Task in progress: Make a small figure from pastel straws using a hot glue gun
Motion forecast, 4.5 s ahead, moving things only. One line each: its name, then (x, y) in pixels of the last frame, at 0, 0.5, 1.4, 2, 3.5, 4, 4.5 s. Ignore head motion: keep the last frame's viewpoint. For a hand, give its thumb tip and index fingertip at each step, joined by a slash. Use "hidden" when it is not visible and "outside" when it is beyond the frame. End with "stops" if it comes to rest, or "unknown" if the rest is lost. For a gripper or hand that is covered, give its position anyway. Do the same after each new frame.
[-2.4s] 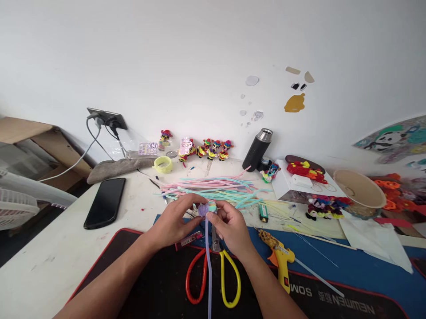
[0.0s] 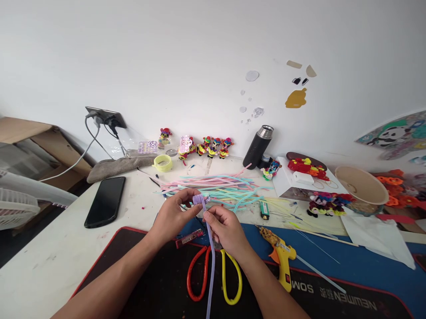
left hand: (201, 204)/(201, 197) (206, 207)/(203, 198) (207, 205)/(207, 200) (207, 204)/(208, 203) (210, 206)/(209, 207) (204, 198)/(204, 208) (204, 199)/(203, 211)
right hand: (204, 210)/(205, 222) (204, 210)/(205, 221) (203, 210)/(203, 219) (205, 210)/(203, 213) stops

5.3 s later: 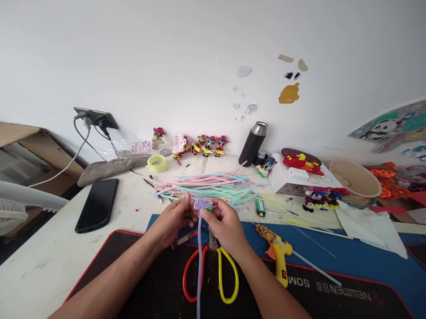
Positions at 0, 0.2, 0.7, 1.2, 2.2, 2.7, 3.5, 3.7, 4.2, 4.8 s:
left hand: (195, 194)/(196, 207) (195, 197)/(187, 204) (194, 201)/(195, 194) (195, 209)/(204, 204) (193, 204)/(198, 197) (197, 206)/(199, 199) (202, 206)/(202, 204) (203, 206)/(203, 203) (201, 205)/(200, 201) (201, 206)/(198, 210)
right hand: (202, 209)/(204, 209) (203, 207)/(205, 206) (201, 208)/(204, 208) (199, 210)/(202, 211) (199, 209)/(199, 219) (198, 209)/(199, 219) (199, 208)/(201, 217) (199, 208)/(201, 218) stops

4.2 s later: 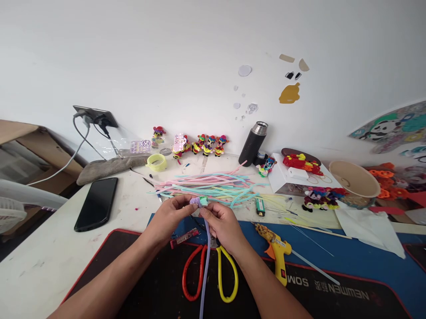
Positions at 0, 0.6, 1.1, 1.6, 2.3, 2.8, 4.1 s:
left hand: (200, 204)/(200, 200) (201, 205)/(198, 210) (201, 202)/(197, 215) (201, 202)/(199, 218) (201, 212)/(206, 201) (197, 208)/(202, 200) (201, 204)/(199, 200)
right hand: (200, 207)/(205, 217) (200, 207)/(204, 217) (200, 208)/(202, 213) (202, 206)/(206, 204) (205, 203)/(209, 207) (203, 204)/(206, 214) (201, 207)/(205, 216)

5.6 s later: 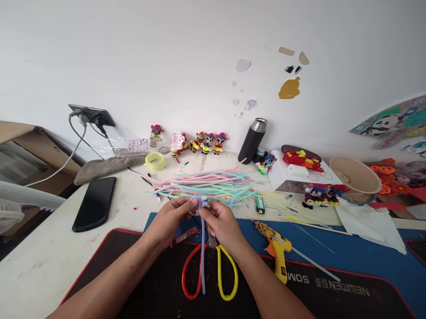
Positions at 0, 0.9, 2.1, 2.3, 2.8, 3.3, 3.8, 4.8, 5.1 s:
left hand: (200, 200)/(198, 208) (200, 197)/(193, 214) (197, 208)/(204, 199) (196, 204)/(202, 196) (194, 202)/(199, 192) (194, 201)/(194, 192) (199, 202)/(198, 196) (201, 203)/(200, 202) (200, 201)/(198, 205)

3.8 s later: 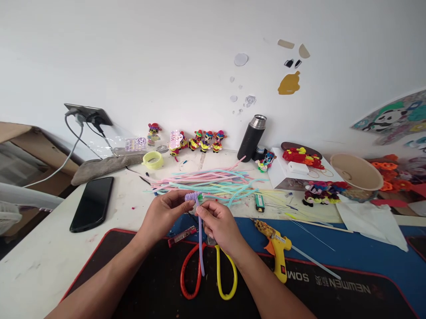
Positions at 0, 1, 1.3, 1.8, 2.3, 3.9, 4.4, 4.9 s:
left hand: (197, 201)/(196, 195) (199, 202)/(198, 201) (198, 200)/(196, 204) (198, 199)/(195, 210) (198, 200)/(191, 216) (199, 202)/(198, 201) (199, 202)/(198, 202) (196, 203)/(192, 199)

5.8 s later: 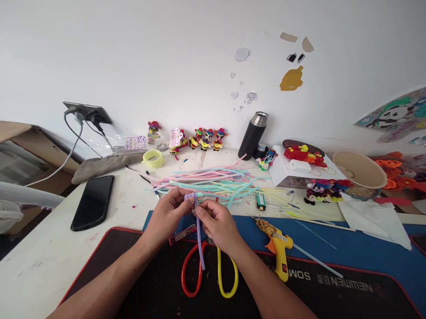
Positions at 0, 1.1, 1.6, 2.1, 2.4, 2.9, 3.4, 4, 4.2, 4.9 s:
left hand: (197, 195)/(194, 199) (197, 195)/(194, 209) (198, 195)/(194, 213) (200, 200)/(200, 194) (201, 205)/(200, 200) (201, 205)/(200, 202) (197, 204)/(196, 198) (196, 198)/(192, 195) (197, 198)/(193, 195) (196, 197)/(195, 198)
right hand: (194, 206)/(195, 214) (196, 204)/(199, 212) (199, 201)/(203, 211) (201, 199)/(206, 209) (202, 199)/(206, 208) (200, 200)/(206, 209) (198, 201)/(205, 212) (198, 203)/(201, 214) stops

